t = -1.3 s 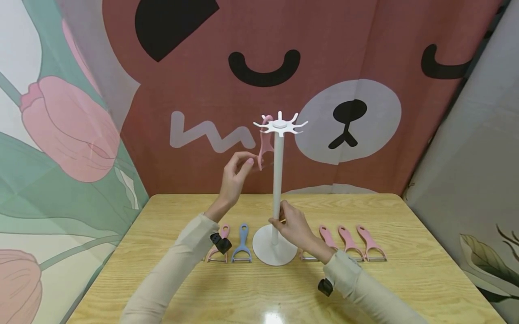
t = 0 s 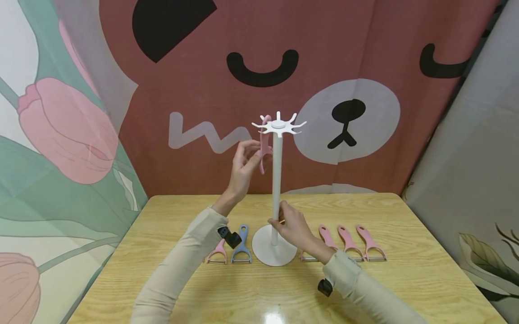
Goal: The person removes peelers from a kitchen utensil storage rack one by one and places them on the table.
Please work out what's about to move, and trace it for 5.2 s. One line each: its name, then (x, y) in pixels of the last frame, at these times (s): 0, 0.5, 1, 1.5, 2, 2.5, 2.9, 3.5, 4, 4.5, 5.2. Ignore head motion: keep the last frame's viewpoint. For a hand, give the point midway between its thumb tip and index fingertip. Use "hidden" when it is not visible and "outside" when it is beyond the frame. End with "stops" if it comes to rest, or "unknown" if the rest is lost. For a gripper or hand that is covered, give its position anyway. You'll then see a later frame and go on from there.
pink vegetable peeler: (264, 143) (264, 144) (263, 144) (262, 141) (260, 140) (258, 140) (254, 141) (250, 146) (246, 150) (244, 154) (236, 161)
left hand: (263, 147) (266, 149) (265, 150) (264, 147) (263, 144) (261, 144) (258, 145) (253, 150) (251, 155) (248, 159) (241, 166)

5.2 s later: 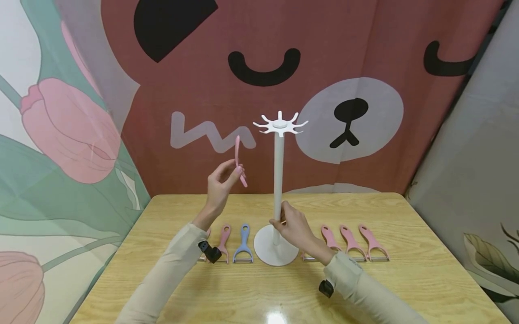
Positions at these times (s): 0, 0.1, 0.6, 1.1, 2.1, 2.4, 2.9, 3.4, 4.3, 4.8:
pink vegetable peeler: (238, 161) (238, 162) (229, 168) (221, 177) (202, 196) (198, 201) (193, 209) (186, 217) (184, 235) (184, 238)
left hand: (242, 166) (241, 167) (232, 173) (223, 181) (206, 198) (201, 205) (196, 212) (189, 222) (183, 242) (183, 246)

